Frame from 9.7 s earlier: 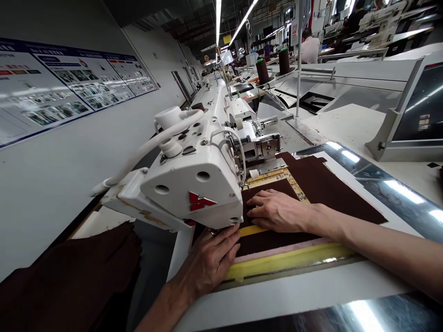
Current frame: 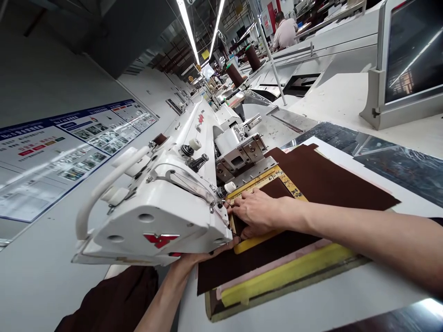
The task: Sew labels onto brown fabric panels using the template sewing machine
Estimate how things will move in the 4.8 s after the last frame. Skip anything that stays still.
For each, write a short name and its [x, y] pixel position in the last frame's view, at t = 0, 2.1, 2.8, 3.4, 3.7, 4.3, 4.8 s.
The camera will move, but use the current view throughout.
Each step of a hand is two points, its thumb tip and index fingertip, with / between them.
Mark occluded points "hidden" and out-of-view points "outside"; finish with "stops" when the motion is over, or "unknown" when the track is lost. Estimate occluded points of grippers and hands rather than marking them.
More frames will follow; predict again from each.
large brown fabric panel: [291, 214] [286, 214] [278, 219] stops
right hand: [244, 237]/[232, 216] [245, 238]/[237, 218] [245, 239]/[241, 224] [246, 238]/[236, 222] stops

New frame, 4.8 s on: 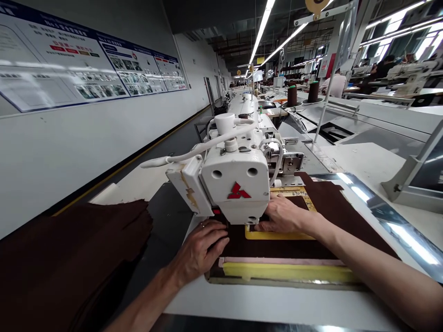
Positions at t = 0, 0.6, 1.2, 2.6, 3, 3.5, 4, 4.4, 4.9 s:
left hand: [224, 240]/[230, 235] [254, 251]/[253, 230] [252, 243]/[255, 232] [226, 229]/[228, 235] [218, 219]/[217, 228] [218, 219]/[218, 229] [218, 218]/[215, 231] [218, 218]/[217, 230] [218, 221]/[219, 230]

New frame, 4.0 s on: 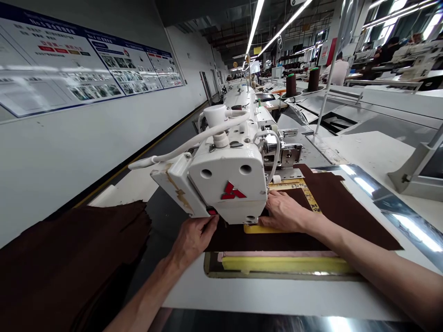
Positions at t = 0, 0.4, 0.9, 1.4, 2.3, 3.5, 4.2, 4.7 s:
small brown fabric piece with white label: [284, 205] [283, 204] [284, 211] [283, 225] [289, 250] [285, 253] stops
large brown fabric panel: [298, 216] [298, 216] [298, 225] [304, 242] [309, 269] [305, 266] stops
left hand: [216, 217]/[214, 231] [216, 218]/[216, 229] [215, 221]/[218, 229] [231, 248]/[238, 246] [263, 304]/[267, 284] [261, 258]/[261, 235] [263, 262]/[260, 236] [261, 264]/[260, 238]
right hand: [259, 220]/[255, 208] [260, 221]/[255, 209] [260, 228]/[254, 215] [261, 242]/[256, 226] [264, 273]/[254, 244] [266, 236]/[262, 234] [266, 232]/[259, 231] [265, 233]/[257, 231]

